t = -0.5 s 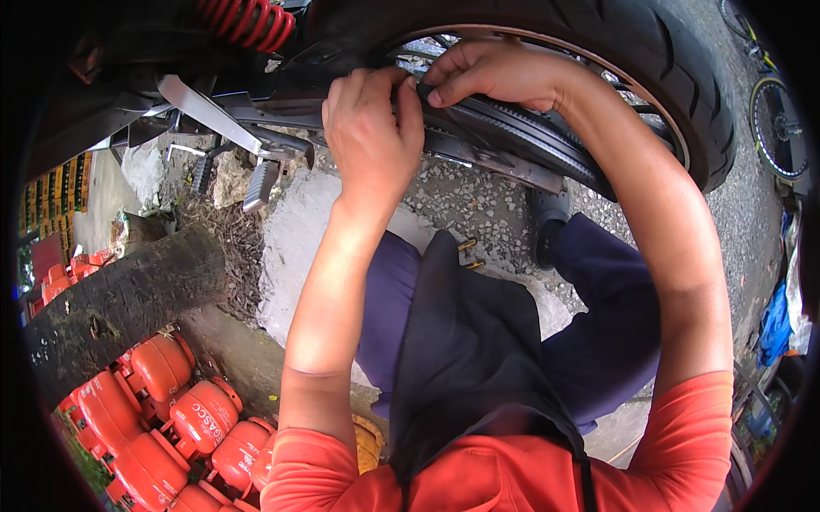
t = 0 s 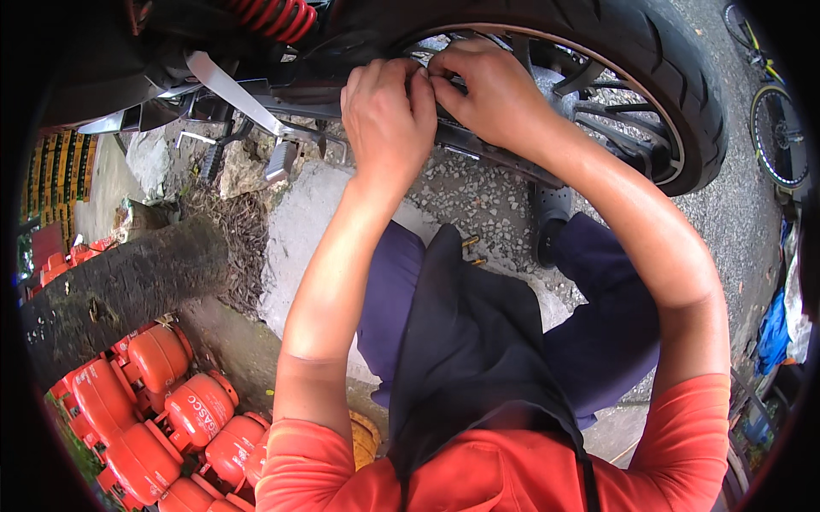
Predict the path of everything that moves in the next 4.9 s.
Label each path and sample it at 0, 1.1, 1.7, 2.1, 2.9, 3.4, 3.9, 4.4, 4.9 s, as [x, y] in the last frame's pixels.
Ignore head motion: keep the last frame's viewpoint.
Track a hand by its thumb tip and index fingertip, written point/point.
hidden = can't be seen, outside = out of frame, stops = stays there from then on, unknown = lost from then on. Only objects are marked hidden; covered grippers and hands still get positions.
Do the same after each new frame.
thin black cable tie: [427, 74] [425, 79] [427, 76] [447, 94] [431, 90] [439, 91] [429, 81] [432, 61] [438, 65]
left hand: [419, 74]/[415, 72] [444, 96]/[418, 74] [424, 79]/[407, 64] [429, 69]/[409, 66] [427, 73]/[405, 83] [406, 79]/[417, 68] [408, 79]/[418, 69] [409, 79]/[424, 65] [417, 72]/[418, 61]
right hand: [436, 81]/[439, 74] [421, 66]/[419, 79] [439, 69]/[427, 78] [449, 93]/[430, 74] [414, 79]/[428, 84] [424, 72]/[428, 75] [434, 78]/[432, 75] [456, 78]/[454, 70] [461, 71]/[463, 68]

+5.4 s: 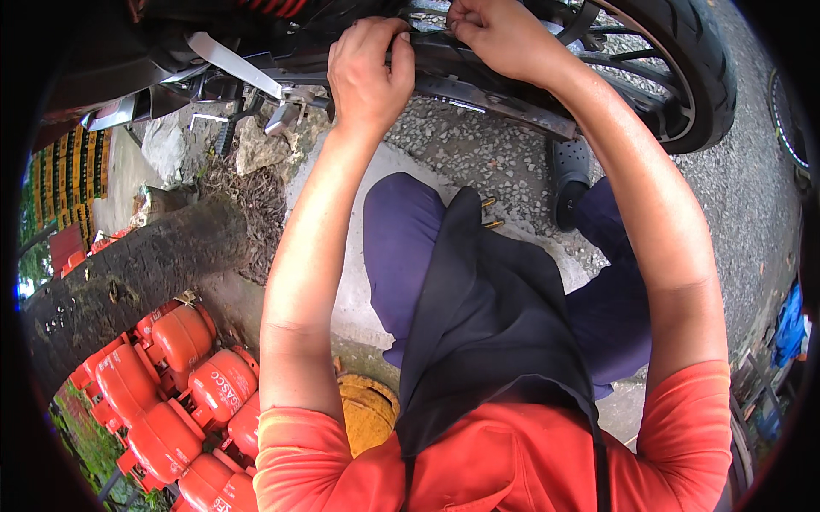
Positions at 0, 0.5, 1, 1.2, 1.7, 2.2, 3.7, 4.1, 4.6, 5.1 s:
left hand: [403, 35]/[404, 26] [409, 43]/[424, 28] [424, 40]/[417, 35] [424, 31]/[409, 32] [427, 30]/[412, 33] [414, 31]/[393, 33] [395, 29]/[379, 46] [398, 21]/[376, 44] [373, 34]/[359, 51] [374, 51]/[381, 29]
right hand: [462, 23]/[462, 24] [461, 24]/[464, 28] [460, 16]/[462, 24] [460, 14]/[460, 22] [443, 19]/[441, 21] [424, 22]/[420, 17] [408, 33]/[390, 25] [403, 29]/[377, 14] [421, 27]/[384, 15] [419, 71]/[425, 31]

